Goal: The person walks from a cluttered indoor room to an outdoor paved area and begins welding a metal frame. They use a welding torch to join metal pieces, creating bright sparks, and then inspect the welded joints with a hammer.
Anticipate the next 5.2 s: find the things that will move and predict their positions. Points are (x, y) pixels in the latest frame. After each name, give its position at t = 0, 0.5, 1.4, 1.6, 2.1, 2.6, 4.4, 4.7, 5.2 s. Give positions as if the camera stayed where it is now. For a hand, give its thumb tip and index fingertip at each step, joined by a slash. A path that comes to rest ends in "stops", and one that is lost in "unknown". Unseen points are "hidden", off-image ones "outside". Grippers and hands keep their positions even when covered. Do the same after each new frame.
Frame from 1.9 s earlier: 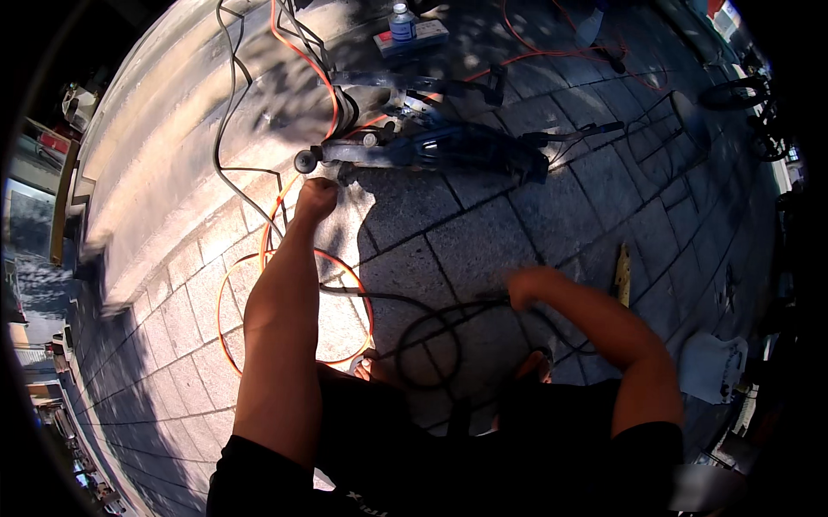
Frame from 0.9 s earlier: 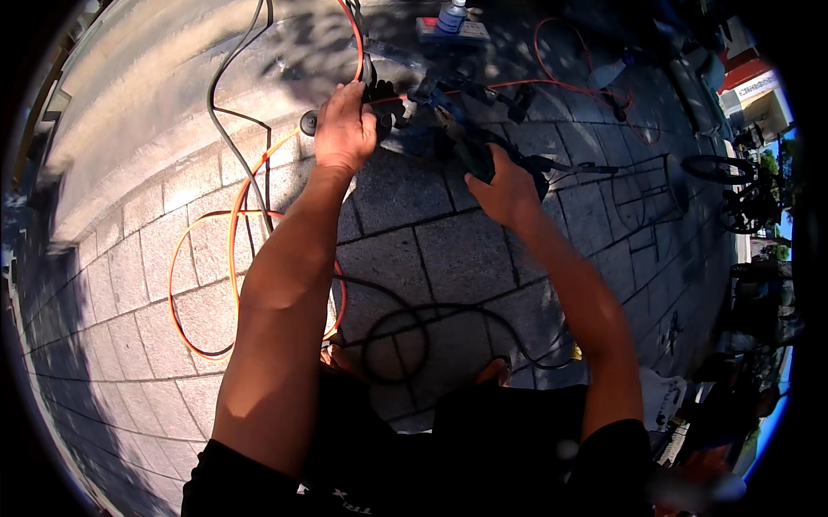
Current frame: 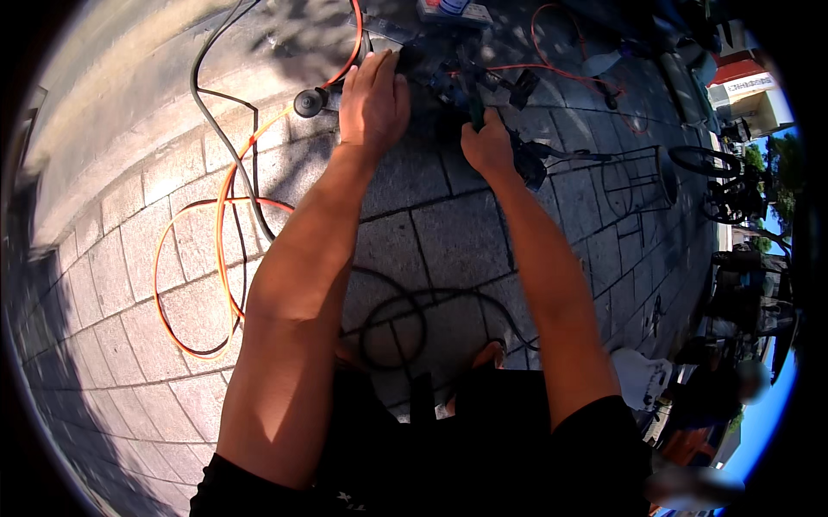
green-handled pliers: (472, 98) (470, 87) (474, 88) (479, 101) (483, 98) (481, 98) (462, 104) (456, 95) (439, 246)
dark metal frame assembly: (437, 119) (435, 117) (436, 122) (439, 122) (444, 121) (440, 122) (431, 123) (428, 121) (485, 135)
left hand: (399, 75)/(395, 52) (394, 69)/(388, 46) (368, 78)/(358, 58) (373, 75)/(364, 54) (376, 76)/(365, 57) (372, 76)/(364, 56) (367, 82)/(357, 64) (356, 79)/(343, 63) (331, 80)/(316, 69)
right hand: (467, 125)/(476, 121) (480, 122)/(489, 110) (486, 127)/(499, 112) (493, 132)/(503, 118) (499, 132)/(509, 118) (492, 129)/(503, 115) (479, 137)/(490, 125) (476, 132)/(486, 125) (462, 257)/(466, 243)

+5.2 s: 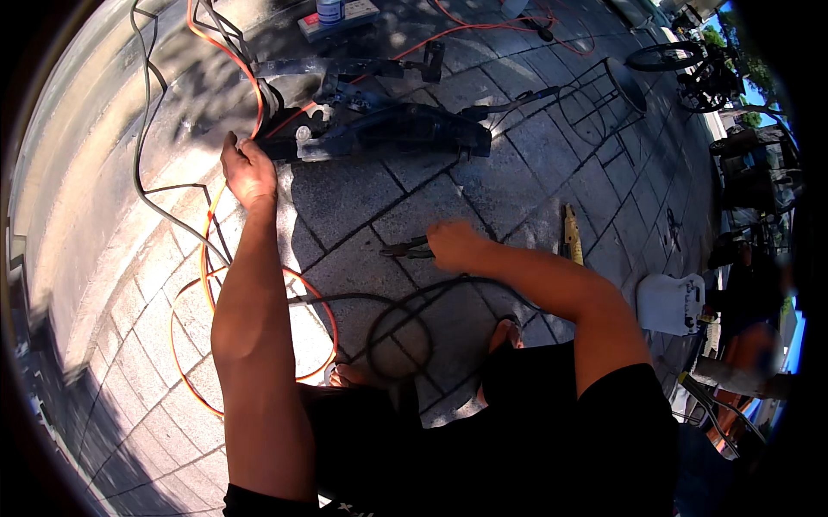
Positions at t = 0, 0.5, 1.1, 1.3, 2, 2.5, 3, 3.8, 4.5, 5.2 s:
green-handled pliers: (411, 248) (429, 243) stops
dark metal frame assembly: (388, 133) (396, 129) (382, 132) (383, 149) (369, 184) (402, 199) stops
long metal bar with end bracket: (349, 67) (349, 67) (347, 69) (341, 83) (335, 151) (340, 174) (342, 163) (373, 144) (382, 112) (420, 198)
left hand: (247, 139)/(233, 133) (245, 133)/(230, 122) (240, 137)/(227, 124) (228, 137)/(216, 129) (217, 145)/(220, 166) (214, 180)/(221, 217) (222, 172)/(224, 199) (245, 128)/(242, 157) (265, 130)/(270, 149) (340, 247)/(342, 252)
right hand: (436, 251)/(437, 236) (505, 119)/(500, 108) (517, 132)/(513, 127) (521, 150)/(516, 144) (501, 122)/(495, 128) (460, 126)/(475, 164) (458, 105)/(465, 143) (499, 113)/(499, 140) (494, 68)/(489, 78) (514, 165)/(509, 177)

